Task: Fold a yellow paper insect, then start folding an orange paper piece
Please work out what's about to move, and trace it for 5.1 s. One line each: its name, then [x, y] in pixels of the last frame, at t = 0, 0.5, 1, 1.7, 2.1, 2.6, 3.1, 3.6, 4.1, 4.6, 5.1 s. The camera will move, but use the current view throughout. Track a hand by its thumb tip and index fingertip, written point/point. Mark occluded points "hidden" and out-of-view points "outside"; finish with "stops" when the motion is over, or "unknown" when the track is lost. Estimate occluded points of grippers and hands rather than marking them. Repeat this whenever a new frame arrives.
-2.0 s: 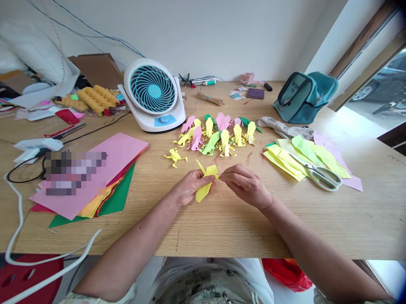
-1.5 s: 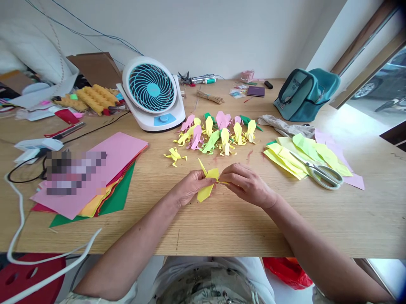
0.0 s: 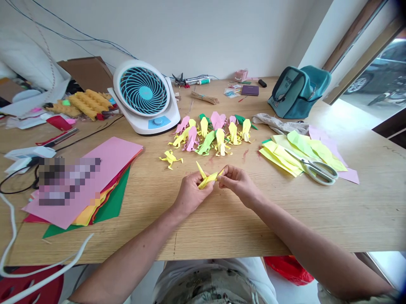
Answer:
yellow folded paper insect body: [207, 179] [208, 180] [203, 175] [204, 178] [203, 178] [204, 180] [203, 178] [199, 181] [201, 181] stops
right hand: [214, 177]/[221, 178] [217, 177]/[221, 171] [222, 173]/[218, 168] [220, 178]/[216, 178] [220, 177]/[216, 178] [220, 179]/[218, 182] [215, 179]/[213, 180] [219, 183]/[212, 184] [219, 183]/[215, 184] [215, 176]/[219, 180] [215, 175]/[215, 177]

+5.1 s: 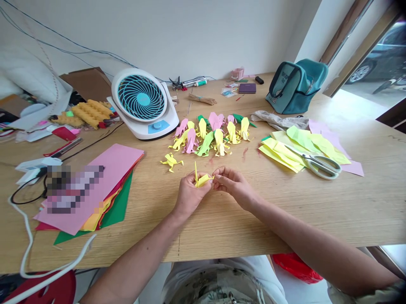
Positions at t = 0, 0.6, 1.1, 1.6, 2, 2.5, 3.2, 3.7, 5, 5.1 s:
yellow folded paper insect body: [202, 180] [204, 179] [208, 180] [205, 178] [209, 180] [212, 178] [215, 179] [216, 178] [221, 179] [221, 179]
left hand: [213, 180]/[212, 180] [214, 178]/[214, 177] [217, 181]/[211, 173] [213, 177]/[206, 170] [217, 179]/[210, 173] [214, 177]/[208, 173] [216, 177]/[209, 175] [216, 177]/[211, 179] [207, 188]/[220, 185] [208, 187]/[219, 186]
right hand: [214, 175]/[215, 177] [215, 173]/[217, 177] [219, 170]/[221, 177] [222, 164]/[219, 172] [213, 176]/[216, 179] [215, 176]/[216, 175] [212, 178]/[215, 180] [213, 176]/[214, 181] [212, 184]/[216, 184] [211, 184]/[216, 184]

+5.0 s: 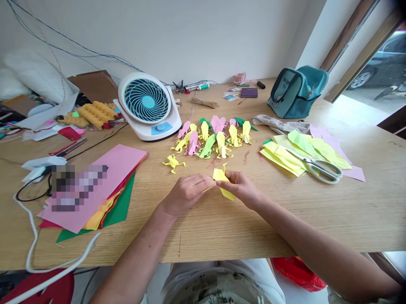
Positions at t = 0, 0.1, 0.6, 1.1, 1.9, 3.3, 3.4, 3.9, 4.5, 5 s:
left hand: [209, 189]/[221, 187] [210, 188]/[220, 187] [215, 180]/[214, 181] [215, 180]/[214, 180] [214, 179]/[214, 181] [210, 178]/[209, 168] [210, 176]/[211, 168] [207, 179]/[216, 179] [209, 180]/[213, 182] [210, 181]/[211, 186]

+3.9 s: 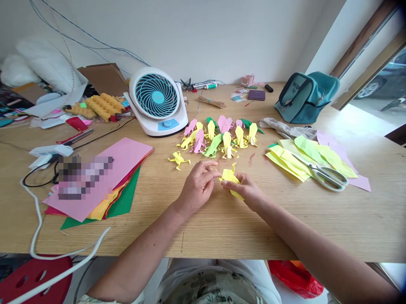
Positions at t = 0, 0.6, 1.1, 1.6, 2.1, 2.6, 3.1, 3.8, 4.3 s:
left hand: [214, 177]/[223, 178] [215, 178]/[220, 180] [217, 180]/[217, 185] [219, 180]/[215, 186] [219, 179]/[223, 182] [220, 182]/[221, 185] [222, 181]/[218, 174] [217, 181]/[223, 171] [215, 182]/[226, 170]

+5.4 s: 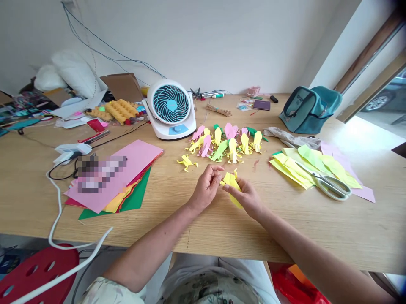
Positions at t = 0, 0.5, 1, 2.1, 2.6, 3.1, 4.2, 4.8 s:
yellow folded paper insect body: [231, 184] [233, 182] [226, 178] [228, 177] [228, 177] [228, 176] [231, 174] [228, 177]
left hand: [222, 175]/[223, 172] [225, 175]/[223, 174] [225, 175]/[221, 172] [230, 180]/[222, 181] [230, 180]/[225, 181] [230, 180]/[225, 182] [222, 172]/[214, 166] [221, 175]/[225, 170]
right hand: [223, 187]/[225, 186] [224, 184]/[228, 172] [225, 182]/[227, 178] [230, 177]/[232, 182] [231, 177]/[230, 178] [230, 179]/[228, 180] [233, 173]/[232, 178] [229, 178]/[229, 185]

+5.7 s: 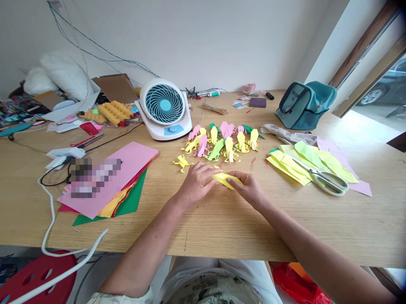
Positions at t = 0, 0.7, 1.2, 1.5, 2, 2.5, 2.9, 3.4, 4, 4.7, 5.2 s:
small yellow paper insect piece with legs: [183, 163] [183, 163] [183, 163] [183, 163] [183, 163] [183, 163] [183, 163] [186, 166] [204, 175] [208, 178] [209, 179]
left hand: [218, 180]/[224, 171] [219, 182]/[220, 178] [219, 181]/[225, 175] [220, 184]/[226, 179] [223, 184]/[225, 175] [221, 178]/[220, 170] [176, 162]/[179, 153] [183, 168]/[191, 164] [205, 179]/[209, 173] [213, 186]/[214, 176] [214, 185]/[216, 176]
right hand: [225, 178]/[221, 180] [225, 185]/[221, 178] [225, 182]/[225, 179] [226, 188]/[225, 182] stops

